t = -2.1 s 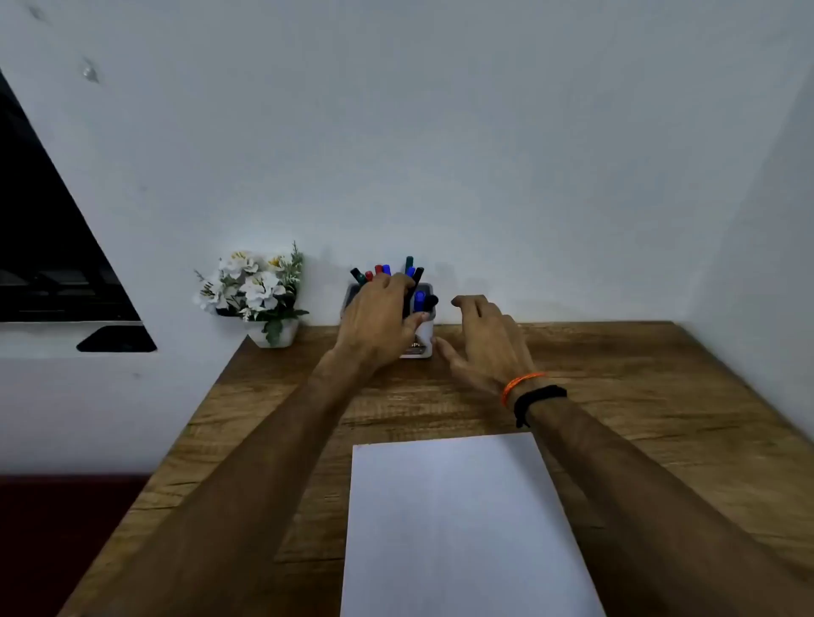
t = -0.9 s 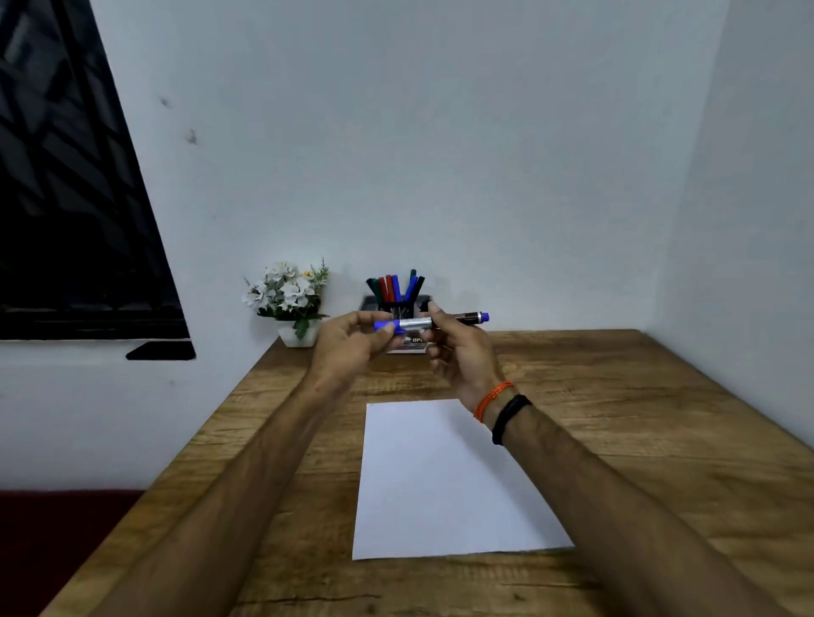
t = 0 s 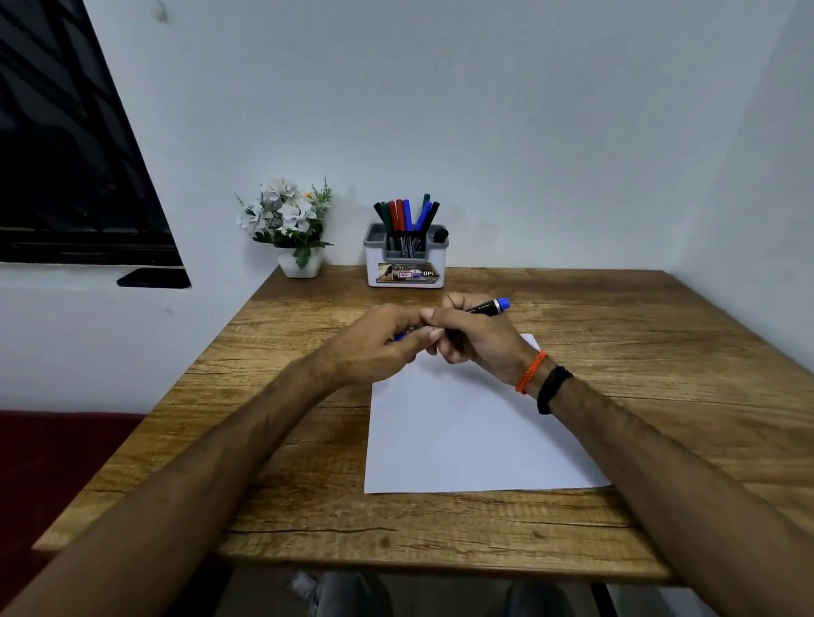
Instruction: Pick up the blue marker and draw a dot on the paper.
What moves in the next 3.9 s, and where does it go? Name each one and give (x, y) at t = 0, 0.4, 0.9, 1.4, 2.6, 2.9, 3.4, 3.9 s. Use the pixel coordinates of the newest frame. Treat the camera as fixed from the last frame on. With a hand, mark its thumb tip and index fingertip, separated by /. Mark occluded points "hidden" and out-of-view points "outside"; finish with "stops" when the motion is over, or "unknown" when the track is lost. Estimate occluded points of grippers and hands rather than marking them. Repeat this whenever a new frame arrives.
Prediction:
blue marker with silver and black barrel: (463, 317) (462, 316) (470, 312) (464, 330) (431, 376) (430, 377) stops
blue marker cap: (402, 335) (394, 338) (362, 356) (362, 343) (357, 359) stops
white sheet of paper: (468, 411) (468, 411) (470, 410) (486, 404) stops
left hand: (443, 328)/(448, 349) (435, 335)/(443, 351) (412, 388)/(398, 354) (397, 371)/(401, 361) (387, 395)/(412, 369) stops
right hand: (422, 310)/(448, 330) (422, 310)/(449, 328) (441, 300)/(437, 313) (442, 325)/(436, 336) (389, 392)/(391, 396) (388, 396)/(388, 399) stops

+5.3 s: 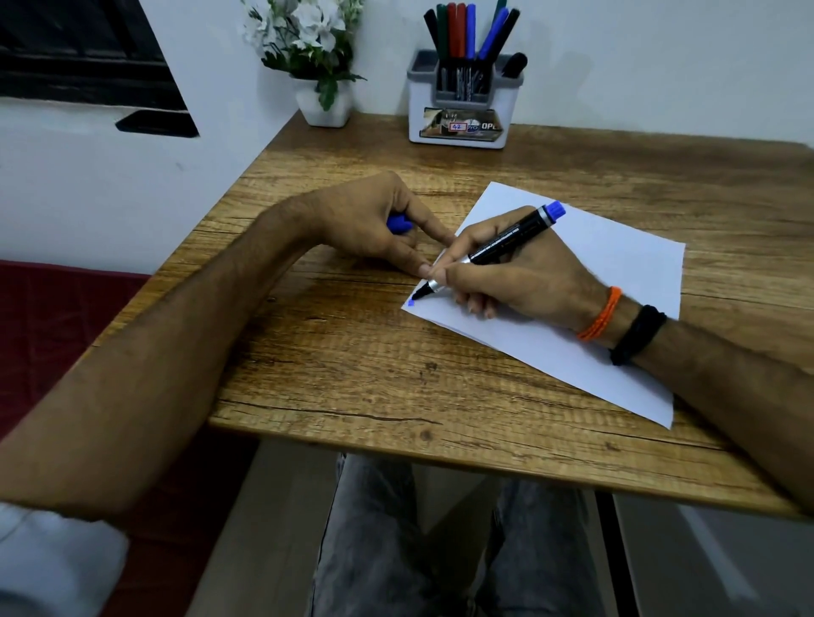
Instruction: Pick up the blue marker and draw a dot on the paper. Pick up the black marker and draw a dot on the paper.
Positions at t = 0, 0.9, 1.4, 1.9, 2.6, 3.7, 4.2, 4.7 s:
blue marker with silver and black barrel: (490, 252) (533, 185) (522, 184) (492, 183) (483, 204) (508, 58) outside (417, 49)
blue marker cap: (399, 223) (403, 190) (426, 180) (435, 166) (430, 172) outside outside (417, 11)
left hand: (436, 269)/(465, 242) (418, 204)/(429, 184) (429, 193)/(442, 180) (430, 151)/(445, 176) (437, 129)/(439, 192) (441, 169)/(410, 150) (436, 173)/(410, 157) (434, 172)/(409, 155)
right hand: (435, 269)/(438, 275) (507, 166)/(475, 185) (509, 179)/(485, 175) (507, 173)/(485, 178) (479, 207)/(468, 191) (475, 97)/outside (432, 3)/outside (413, 29)/outside

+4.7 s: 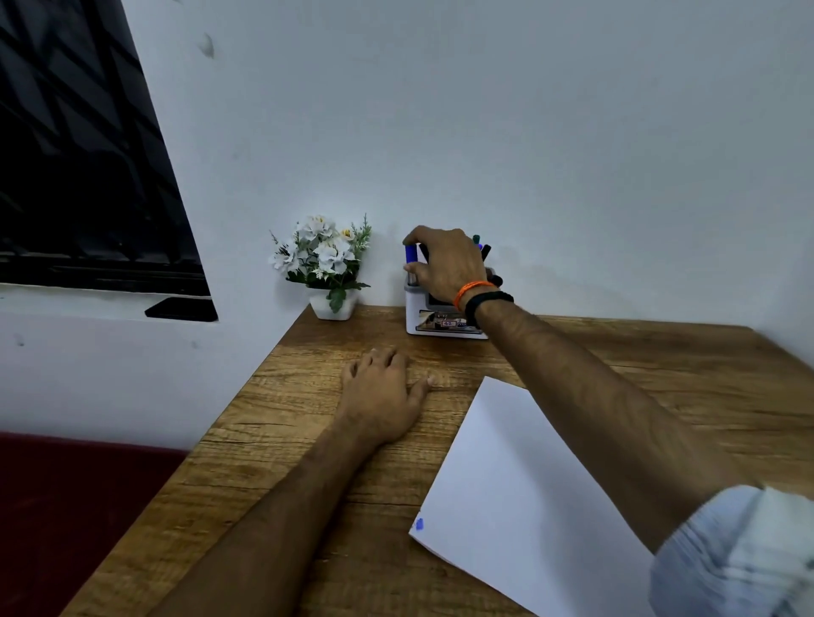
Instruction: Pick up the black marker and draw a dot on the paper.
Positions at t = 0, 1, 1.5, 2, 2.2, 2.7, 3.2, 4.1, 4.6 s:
white-barreled black marker: (496, 281) (496, 283) (501, 258) (483, 389) (501, 432) (519, 410) (527, 363) (529, 386) (509, 422)
thick black marker cap: (496, 280) (497, 280) (508, 223) (475, 330) (475, 373) (464, 385) (466, 381) (458, 403) (418, 405)
left hand: (431, 372)/(406, 351) (431, 373)/(408, 351) (430, 373)/(407, 354) (429, 376)/(405, 358) (441, 379)/(430, 343) (455, 387)/(459, 371) (472, 390)/(472, 382) (501, 403)/(496, 418) (443, 428)/(460, 399)
right hand: (408, 262)/(410, 236) (482, 281)/(496, 272) (493, 220)/(498, 225) (465, 302)/(457, 322) (465, 351)/(468, 372) (488, 344)/(468, 379) (489, 360)/(487, 373) (485, 380)/(505, 388) (465, 423)/(441, 428)

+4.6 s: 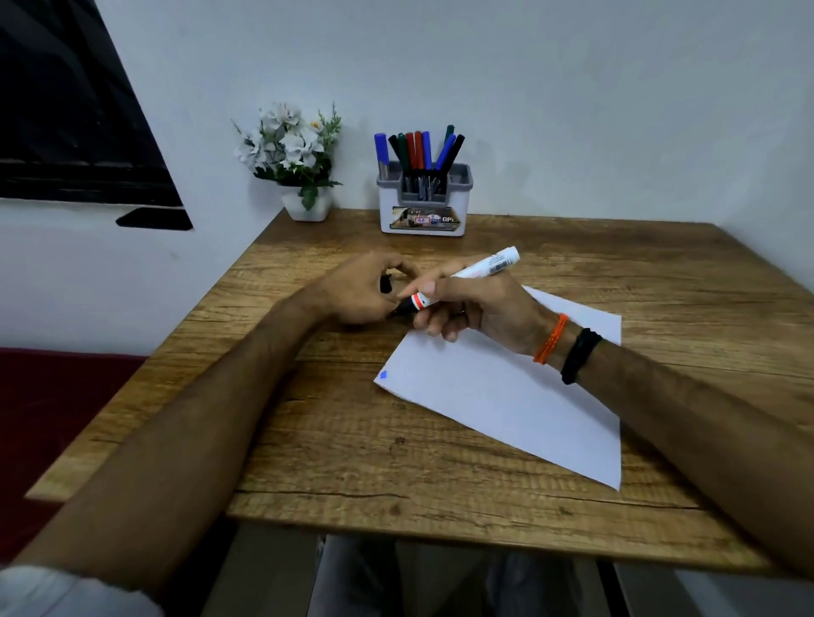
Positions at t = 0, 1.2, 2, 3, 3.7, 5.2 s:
white-barreled black marker: (460, 279) (447, 321) (448, 321) (467, 296) (506, 249) (459, 282)
thick black marker cap: (385, 284) (387, 288) (386, 288) (386, 289) (406, 262) (410, 264)
left hand: (410, 306)/(426, 281) (417, 318)/(423, 285) (419, 319)/(423, 286) (412, 320)/(422, 288) (422, 273)/(426, 265) (400, 206)/(412, 254)
right hand: (423, 287)/(403, 294) (404, 347)/(400, 347) (405, 349)/(399, 349) (417, 315)/(408, 316) (489, 236)/(468, 248) (442, 275)/(465, 279)

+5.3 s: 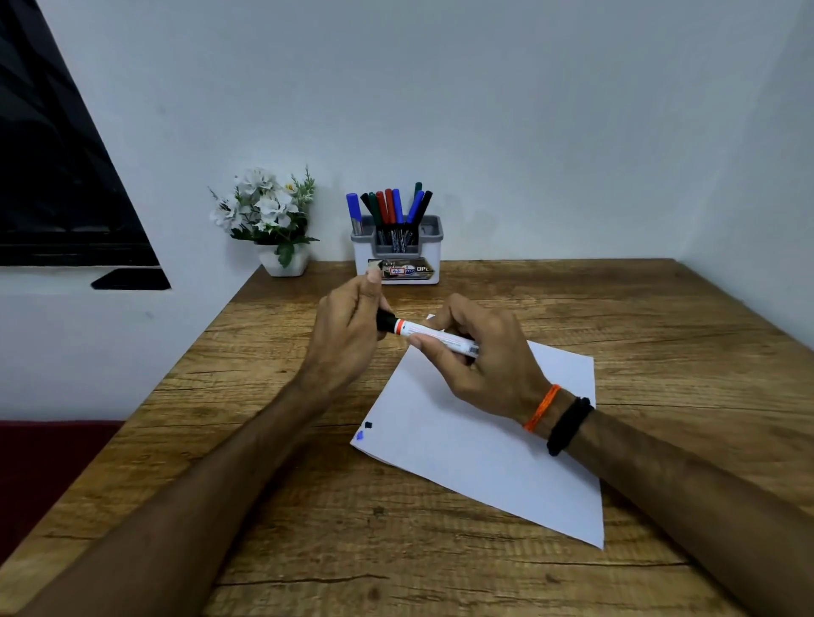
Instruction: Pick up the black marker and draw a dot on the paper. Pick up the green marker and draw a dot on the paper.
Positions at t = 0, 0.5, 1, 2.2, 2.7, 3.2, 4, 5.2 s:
white-barreled black marker: (435, 337) (438, 332) (425, 303) (364, 183) (366, 224) stops
thick black marker cap: (385, 322) (391, 315) (402, 267) (364, 145) (371, 194) stops
thin black marker with green end: (421, 210) (421, 210) (421, 210) hidden hidden (421, 209) (411, 211) (452, 352)
left hand: (371, 268)/(386, 312) (380, 262)/(394, 307) (419, 287)/(384, 254) (382, 313)/(361, 297) (382, 313)/(360, 297) (382, 313)/(363, 296) (381, 313)/(363, 298) (401, 322)/(400, 319)
right hand: (416, 332)/(440, 334) (419, 327)/(441, 332) (418, 314)/(428, 250) (355, 186)/(362, 122) (361, 192)/(358, 170) (426, 200)/(430, 187) (419, 185)/(425, 180) (410, 342)/(414, 314)

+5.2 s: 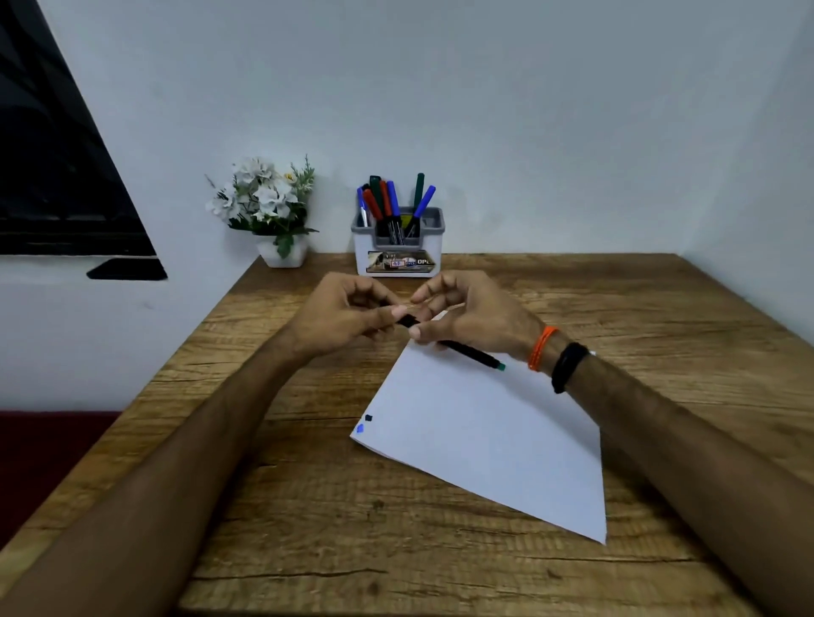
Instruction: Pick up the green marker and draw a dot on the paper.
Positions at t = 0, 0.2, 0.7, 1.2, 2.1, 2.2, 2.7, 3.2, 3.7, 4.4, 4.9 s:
thin black marker with green end: (454, 345) (435, 305) (450, 298) (444, 302) (447, 342) (445, 348) (436, 357) (434, 361) (435, 359) (435, 360) (440, 351)
thin black marker cap: (406, 321) (392, 302) (390, 311) (387, 322) (362, 334) stops
left hand: (403, 314)/(402, 311) (382, 298)/(383, 296) (417, 320)/(422, 319) (428, 313)/(434, 327) (386, 366)/(399, 325) (386, 366)/(399, 325) (390, 370)/(397, 328) (392, 370)/(401, 327) stops
right hand: (411, 335)/(415, 306) (431, 305)/(435, 296) (412, 306)/(426, 308) (407, 302)/(435, 309) (398, 367)/(381, 371) (392, 376)/(379, 380) (389, 389)/(379, 395) (388, 392)/(378, 399) (389, 391)/(379, 398) (389, 392)/(379, 399) (390, 382)/(380, 389)

